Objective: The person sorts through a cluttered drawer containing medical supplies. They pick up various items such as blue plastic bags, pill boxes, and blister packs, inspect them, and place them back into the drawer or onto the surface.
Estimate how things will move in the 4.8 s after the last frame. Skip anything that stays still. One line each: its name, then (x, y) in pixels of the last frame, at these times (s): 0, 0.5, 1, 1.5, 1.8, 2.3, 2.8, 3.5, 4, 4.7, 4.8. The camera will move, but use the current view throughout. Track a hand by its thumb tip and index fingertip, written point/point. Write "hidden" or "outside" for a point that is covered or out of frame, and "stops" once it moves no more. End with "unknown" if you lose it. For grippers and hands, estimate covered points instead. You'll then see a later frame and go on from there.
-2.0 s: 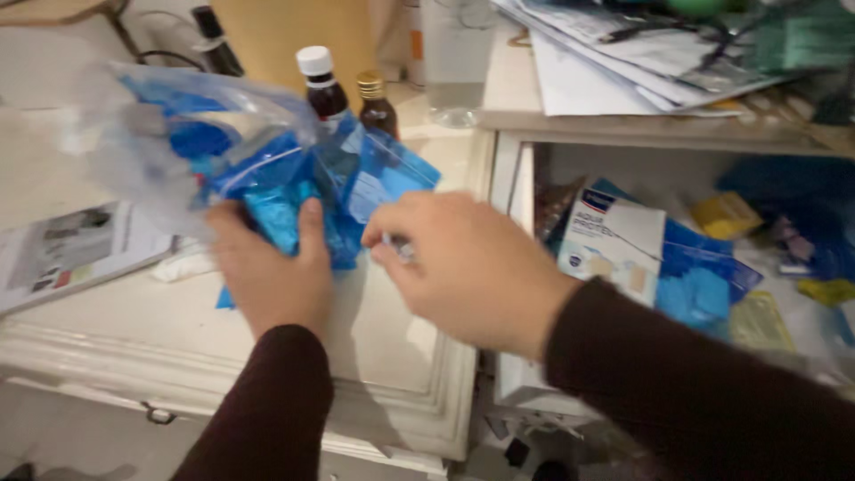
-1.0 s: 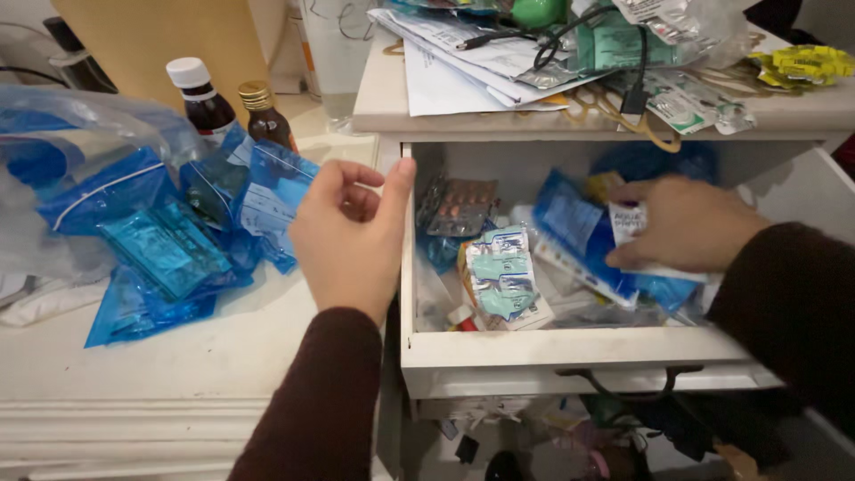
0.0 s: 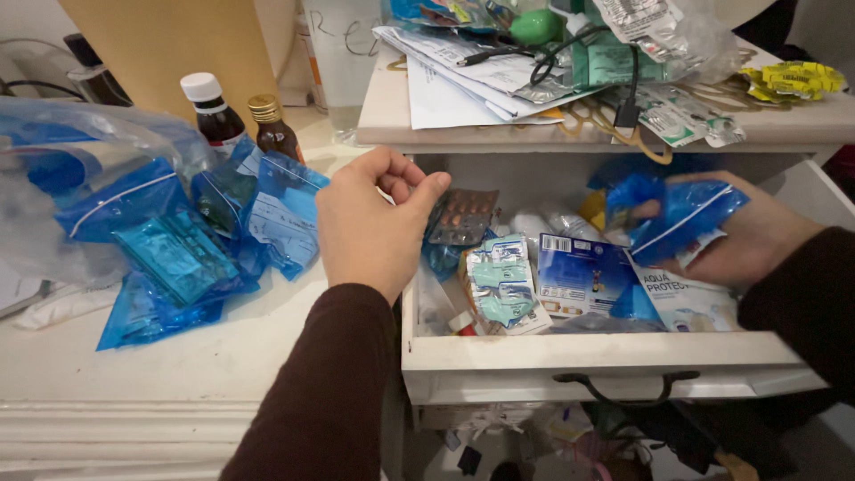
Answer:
large translucent plastic bag: (73, 180) (73, 180) (73, 180) outside outside (58, 151) (60, 177) stops
blue zip bag with paper label: (675, 216) (342, 179) (40, 189) outside (38, 130) hidden hidden hidden hidden hidden hidden
blue zip bag of teal foil strips: (158, 240) (158, 240) (158, 240) (158, 240) (158, 240) (158, 240) (158, 240) outside (89, 266) (179, 265) (184, 284)
blue zip bag with dark contents: (224, 194) (224, 194) (224, 194) (224, 194) (224, 194) (224, 194) (219, 199) (232, 147) (247, 202) stops
blue zip bag with crumpled label: (289, 214) (289, 214) (289, 214) (289, 214) (289, 214) (289, 214) (289, 214) (289, 214) (261, 222) (310, 228) (310, 228)
small silver foil pill strip: (701, 247) (461, 158) (161, 128) (54, 185) (135, 165) (244, 137) (242, 188) (291, 187) (273, 234) (293, 284) (280, 268)
left hand: (441, 181)/(417, 192) (276, 146)/(300, 184) outside outside outside (172, 214)/(101, 174) (92, 187)/outside outside (156, 294)/(49, 266) (223, 292)/(114, 261) (220, 272)/(75, 254)
right hand: (669, 180)/(648, 200) (361, 138)/(377, 153) (120, 162)/(105, 168) (29, 207)/(25, 189) (94, 179)/(120, 184) (217, 170)/(216, 157) (212, 216)/(205, 170) (229, 147)/(227, 141) (247, 281)/(246, 269) (293, 324)/(286, 292) (265, 297)/(255, 267)

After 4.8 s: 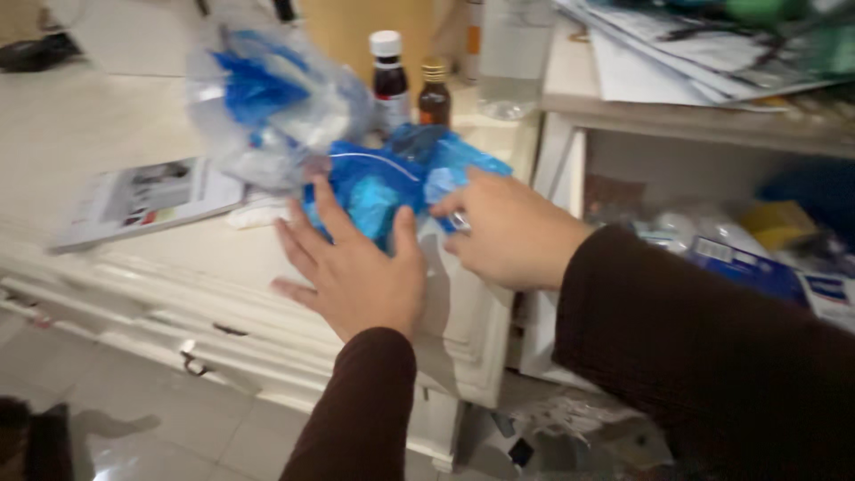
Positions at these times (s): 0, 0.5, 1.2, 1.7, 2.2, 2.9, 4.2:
small silver foil pill strip: (458, 219) (634, 272) outside outside (838, 254) outside outside
clear zip bag of foil pill strips: hidden hidden (785, 349) (766, 261) (752, 260) (824, 297) (799, 289)
white foil pill packet: hidden hidden hidden hidden hidden outside (821, 250)
green and silver foil strip: hidden (700, 292) (749, 304) hidden hidden hidden hidden
left hand: (405, 213)/(315, 176) (722, 148)/(686, 176) (793, 393)/(715, 354) (720, 225)/(707, 244) (740, 239)/(745, 241) (832, 242)/(772, 258) (813, 246)/(783, 244)
right hand: (444, 242)/(434, 214) (778, 354)/(780, 347) outside/(833, 341) outside/(845, 256) (766, 224)/(752, 236) outside outside/(836, 295)

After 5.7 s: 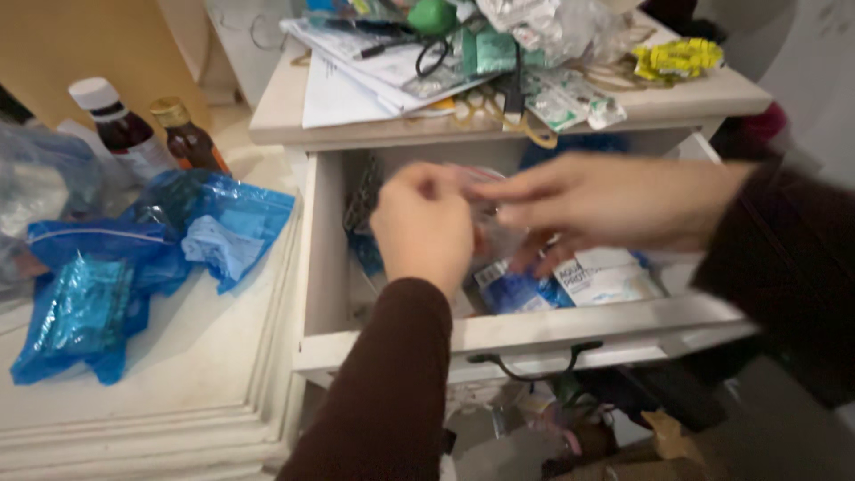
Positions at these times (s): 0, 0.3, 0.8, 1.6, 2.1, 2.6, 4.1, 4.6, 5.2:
clear zip bag of foil pill strips: (488, 220) (416, 179) (426, 185) (490, 197) (555, 211) (476, 282) (465, 285) (470, 277) (438, 232)
small gold foil pill strip: hidden hidden hidden (531, 216) hidden hidden (457, 293) (460, 282) (446, 242)
blue elastic plaster packet: (518, 287) (508, 263) (541, 267) stops
blister pack of brown pills: (391, 200) (391, 200) (391, 200) (391, 200) (391, 200) (391, 200) (434, 220) (458, 225) hidden
left hand: (447, 160)/(447, 167) (378, 169)/(390, 183) (399, 178)/(409, 197) (465, 173)/(454, 193) (543, 174)/(535, 185) (464, 278)/(457, 262) (433, 282)/(423, 283) (431, 263)/(414, 270) (412, 196)/(400, 214)
right hand: (516, 218)/(480, 213) (523, 306)/(498, 303) (511, 330)/(496, 308) (552, 232)/(557, 230) (551, 246)/(552, 240) (501, 211)/(500, 220) (459, 230)/(462, 211) (480, 240)/(490, 196) (565, 220)/(586, 206)

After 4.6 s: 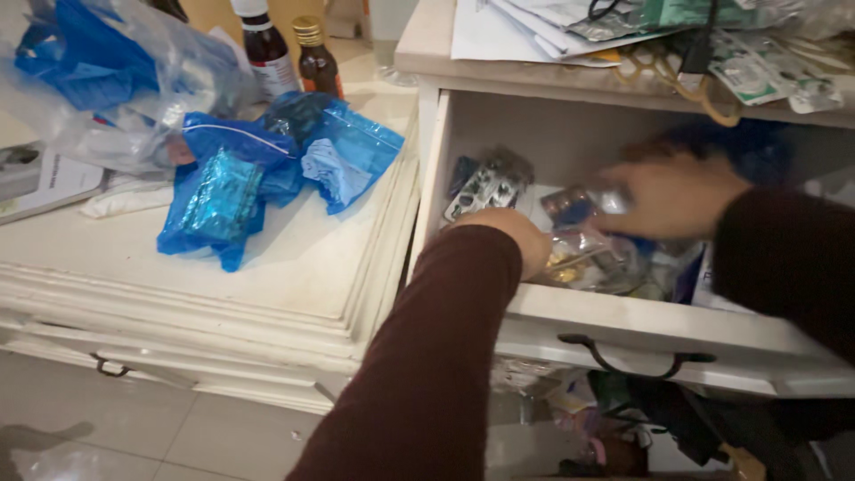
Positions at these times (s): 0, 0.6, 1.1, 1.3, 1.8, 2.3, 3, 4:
clear zip bag of foil pill strips: (588, 261) (611, 208) (589, 248) (628, 261) (613, 267) (617, 267) (647, 272) (647, 272)
small gold foil pill strip: (564, 265) (574, 218) hidden hidden hidden hidden hidden hidden
small blue zip bag: hidden hidden (671, 163) (671, 163) (671, 163) (662, 188) (736, 188) (802, 188)
pink foil pill strip: hidden hidden hidden hidden hidden (578, 158) (583, 176) (666, 157)
left hand: (540, 237)/(514, 241) (553, 162)/(528, 179) (534, 179)/(525, 174) (558, 231)/(556, 214) (542, 222)/(534, 217) (556, 209)/(543, 201) (555, 180)/(538, 153) (592, 204)/(595, 201)
right hand: (592, 226)/(611, 182) (693, 225)/(719, 215) (593, 288)/(575, 242) (641, 216)/(613, 211) (651, 231)/(649, 228) (668, 164)/(650, 163) (664, 161)/(648, 170) (713, 154)/(690, 159)

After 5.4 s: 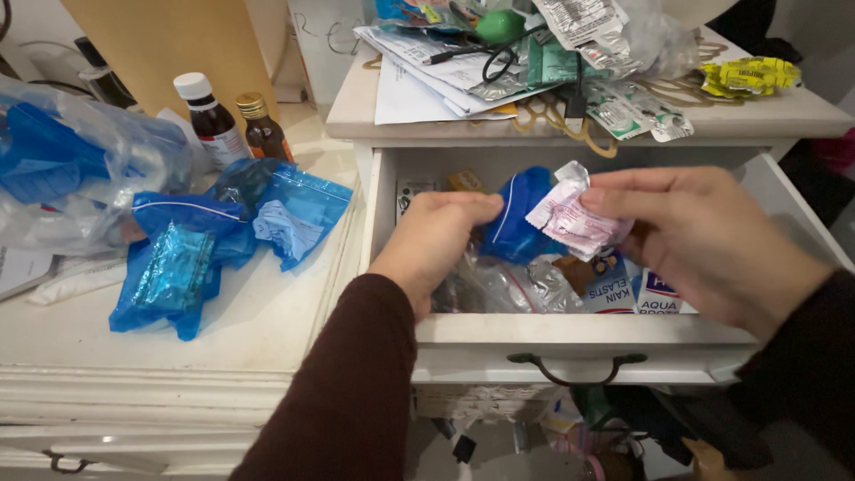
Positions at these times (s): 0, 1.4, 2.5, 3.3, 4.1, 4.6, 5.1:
large translucent plastic bag: (77, 167) (77, 167) (77, 167) (17, 168) (24, 152) (86, 171) (86, 171)
small blue zip bag: (521, 216) (501, 202) (509, 171) outside hidden hidden hidden
pink foil pill strip: (577, 214) (537, 243) (546, 210) hidden hidden hidden hidden
left hand: (495, 201)/(507, 213) (522, 233)/(487, 193) (515, 188)/(475, 83) outside outside (29, 127)/outside (488, 135)/(476, 158)
right hand: (599, 193)/(579, 197) (539, 213)/(535, 238) (586, 133)/(555, 152) outside (58, 204)/(40, 196) (155, 167)/(133, 152) (530, 219)/(523, 215)

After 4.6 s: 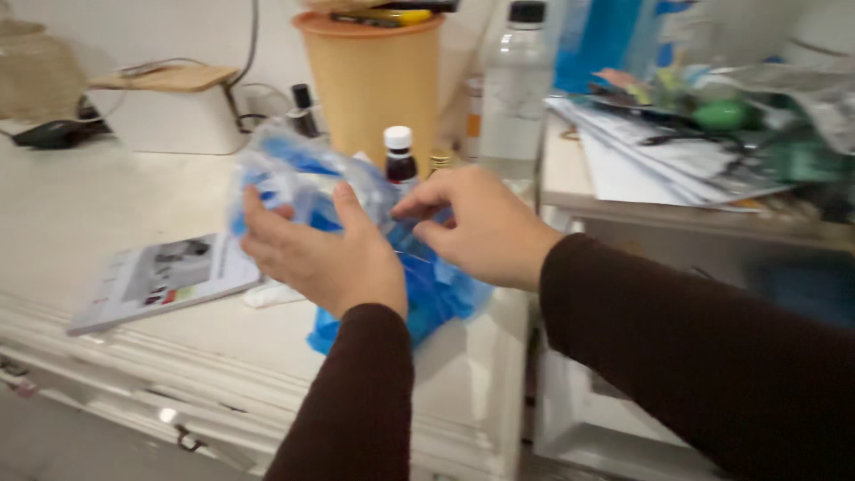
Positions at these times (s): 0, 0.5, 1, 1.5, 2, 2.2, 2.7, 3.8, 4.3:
blue zip bag with folded label: hidden hidden outside outside outside outside (849, 409) stops
yellow foil pill strip: hidden hidden outside outside outside outside (816, 330) (782, 332) (801, 338)
left hand: (338, 189)/(256, 190) (732, 236)/(703, 253) (761, 315)/(710, 305) (727, 297)/(725, 298) (712, 304)/(727, 284) (718, 313)/(679, 292) (698, 318)/(677, 269) (734, 272)/(725, 277) (742, 300)/(748, 292)
right hand: (419, 229)/(399, 214) (756, 323)/(736, 314) (815, 356)/(816, 362) (824, 337)/(820, 318) outside (842, 361)/(812, 335) outside (765, 329)/(760, 346) (785, 317)/(768, 329)

